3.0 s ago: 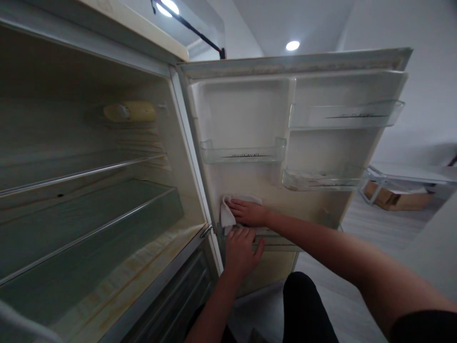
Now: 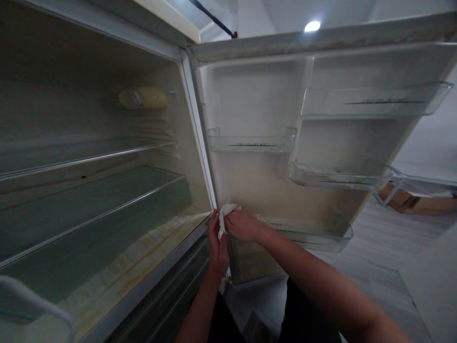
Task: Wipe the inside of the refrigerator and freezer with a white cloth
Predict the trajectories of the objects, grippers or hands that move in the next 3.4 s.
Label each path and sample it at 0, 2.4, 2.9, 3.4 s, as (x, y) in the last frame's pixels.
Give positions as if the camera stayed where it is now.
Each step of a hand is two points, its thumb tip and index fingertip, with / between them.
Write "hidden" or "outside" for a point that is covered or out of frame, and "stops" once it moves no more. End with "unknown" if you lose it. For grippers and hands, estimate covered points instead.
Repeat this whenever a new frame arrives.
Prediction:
white cloth: (227, 214) (320, 217) (316, 237) (334, 233)
white refrigerator door with clear shelves: (296, 143) (281, 141) (284, 139) (281, 141)
left hand: (224, 235)/(217, 217) (248, 231)/(245, 226) stops
right hand: (223, 224)/(225, 226) (320, 224)/(320, 220) (298, 249)/(302, 233) (340, 221)/(330, 218)

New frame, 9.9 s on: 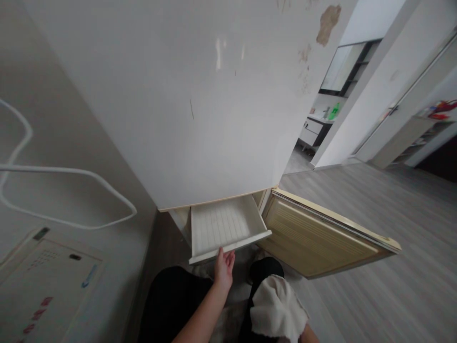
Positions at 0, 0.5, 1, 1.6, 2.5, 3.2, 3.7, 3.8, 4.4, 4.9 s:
white cloth: hidden hidden (206, 221) (238, 213) (231, 211) (206, 221) (236, 214) (236, 213) (208, 225) (215, 227)
left hand: (223, 249)/(226, 252) (204, 259)/(206, 253) (210, 263)/(207, 259) stops

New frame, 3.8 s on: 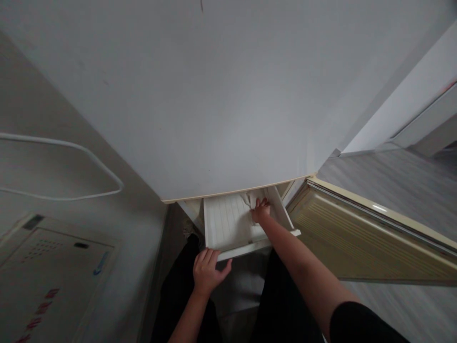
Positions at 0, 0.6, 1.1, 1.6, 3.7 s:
white cloth: (255, 202) (223, 214) (231, 216) (242, 217) (264, 231)
right hand: (251, 212)/(258, 201) (222, 228)/(222, 205) (239, 233)/(237, 203) (254, 241)/(245, 207) (271, 239)/(270, 239)

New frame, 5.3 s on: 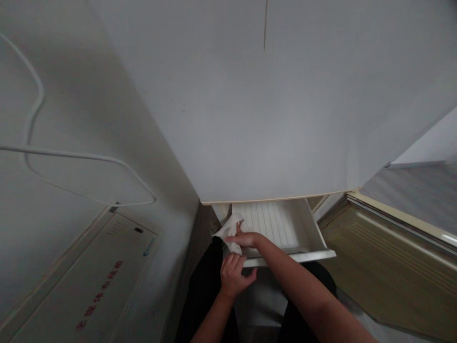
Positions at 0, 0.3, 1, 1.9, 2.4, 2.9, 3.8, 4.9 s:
white cloth: (230, 232) (245, 245) (308, 220) (298, 209) (288, 243) (281, 247) (265, 255) (330, 248)
left hand: (253, 266)/(247, 261) (253, 266)/(247, 260) (253, 265)/(247, 260) (253, 265)/(248, 260) (253, 265)/(247, 260) (250, 270)/(237, 246) (239, 261)/(233, 246) (281, 289)/(273, 265)
right hand: (225, 238)/(229, 233) (248, 256)/(252, 264) (310, 230)/(314, 235) (291, 207)/(285, 201) (297, 251)/(302, 255) (235, 262)/(237, 265) (252, 276)/(250, 262) (316, 255)/(333, 250)

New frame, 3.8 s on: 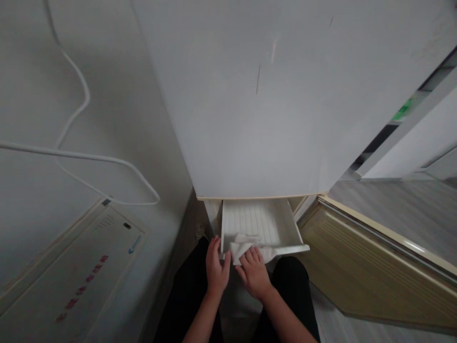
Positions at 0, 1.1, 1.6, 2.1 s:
white cloth: (250, 249) (305, 243) (312, 254) (312, 254)
left hand: (227, 253)/(222, 240) (263, 281)/(257, 258) (261, 282)/(258, 258) (258, 284)/(261, 259)
right hand: (238, 267)/(237, 255) (294, 248)/(308, 245) (299, 249)/(294, 248) (302, 247)/(300, 245)

